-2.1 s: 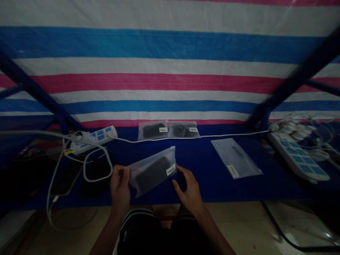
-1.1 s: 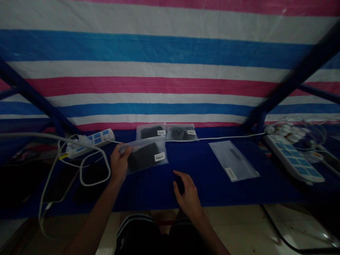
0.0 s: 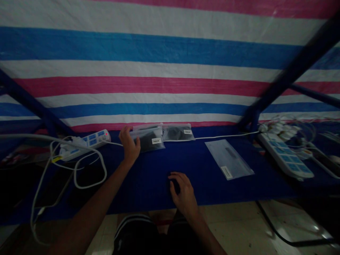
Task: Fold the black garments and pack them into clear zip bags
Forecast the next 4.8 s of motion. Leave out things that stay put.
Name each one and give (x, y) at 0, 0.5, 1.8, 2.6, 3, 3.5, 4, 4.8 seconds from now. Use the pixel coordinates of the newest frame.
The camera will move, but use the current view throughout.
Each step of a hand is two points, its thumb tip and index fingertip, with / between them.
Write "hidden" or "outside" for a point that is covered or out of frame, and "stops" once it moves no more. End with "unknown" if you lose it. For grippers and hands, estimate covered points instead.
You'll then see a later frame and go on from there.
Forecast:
black fabric garment: (87, 181) (87, 181) (87, 181) (103, 185) (139, 179) (163, 183) stops
left hand: (139, 137)/(134, 129) (151, 156)/(156, 151) (135, 182)/(140, 173) (113, 189)/(112, 178) (140, 187)/(144, 178) (152, 189)/(159, 185) (155, 190)/(160, 185) (157, 190)/(161, 181)

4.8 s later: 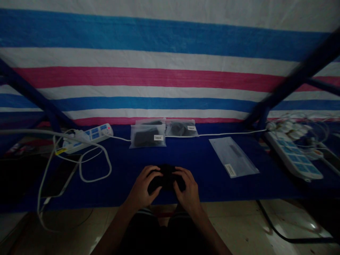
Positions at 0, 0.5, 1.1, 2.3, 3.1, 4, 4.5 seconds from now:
black fabric garment: (166, 178) (164, 180) (164, 183) (159, 177) (159, 178) (158, 173) (158, 172)
left hand: (158, 185)/(163, 176) (155, 176)/(156, 175) (156, 175)/(154, 168) (146, 169)/(146, 162) (147, 170)/(150, 163) (143, 173)/(144, 160) (142, 170)/(143, 161)
right hand: (176, 180)/(173, 174) (174, 180)/(173, 176) (176, 176)/(174, 174) (171, 179)/(171, 167) (172, 184)/(170, 175) (150, 186)/(159, 172) (161, 173)/(163, 180)

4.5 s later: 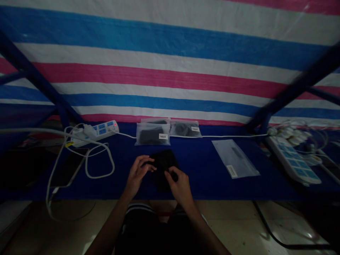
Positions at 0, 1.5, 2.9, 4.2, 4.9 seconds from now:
black fabric garment: (164, 169) (175, 172) (185, 177) (177, 174) (172, 182)
left hand: (148, 165)/(148, 158) (165, 180)/(169, 167) (159, 160)/(163, 156) (154, 159)/(155, 152) (144, 192)/(149, 192)
right hand: (166, 170)/(167, 177) (188, 179)/(188, 163) (198, 177)/(191, 168) (198, 165)/(199, 165) (208, 207)/(200, 194)

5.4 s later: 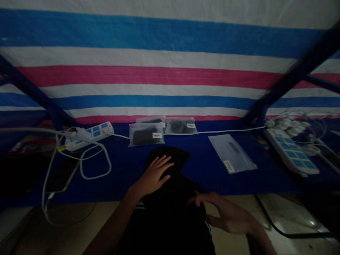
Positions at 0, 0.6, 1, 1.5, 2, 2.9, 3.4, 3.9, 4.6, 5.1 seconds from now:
black fabric garment: (171, 183) (173, 179) (179, 173) (180, 173) (180, 173) (181, 166) (175, 168) (174, 168) (174, 165) (174, 164)
left hand: (170, 176)/(176, 164) (176, 170)/(180, 159) (163, 155)/(168, 147) (152, 149)/(154, 144) (158, 146)/(160, 146) (157, 142)/(158, 134) (164, 174)/(169, 165) (164, 137)/(167, 133) (165, 144)/(168, 131) (171, 171)/(172, 155)
right hand: (208, 219)/(196, 209) (180, 159)/(181, 148) (180, 149)/(178, 139) (183, 146)/(181, 138) (187, 142)/(187, 138) (185, 141)/(190, 130) (180, 179)/(185, 162) (184, 174)/(185, 162) (183, 175)/(184, 160) (178, 173)/(181, 157)

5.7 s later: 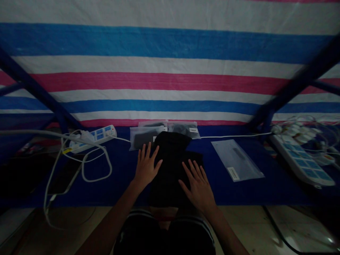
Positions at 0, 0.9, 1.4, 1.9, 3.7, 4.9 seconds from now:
left hand: (160, 159)/(159, 146) (171, 180)/(172, 163) unknown
right hand: (180, 179)/(183, 162) (178, 176)/(182, 159) (185, 174)/(189, 158) unknown

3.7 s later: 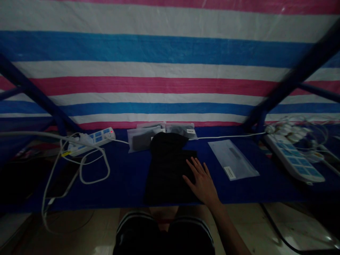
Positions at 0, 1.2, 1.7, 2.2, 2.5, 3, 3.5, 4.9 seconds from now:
right hand: (184, 175)/(187, 160) (184, 174)/(187, 160) (185, 174)/(187, 160) (184, 175)/(187, 160) (185, 178)/(187, 161) (181, 192)/(181, 171) (185, 189)/(183, 173) (191, 204)/(187, 180)

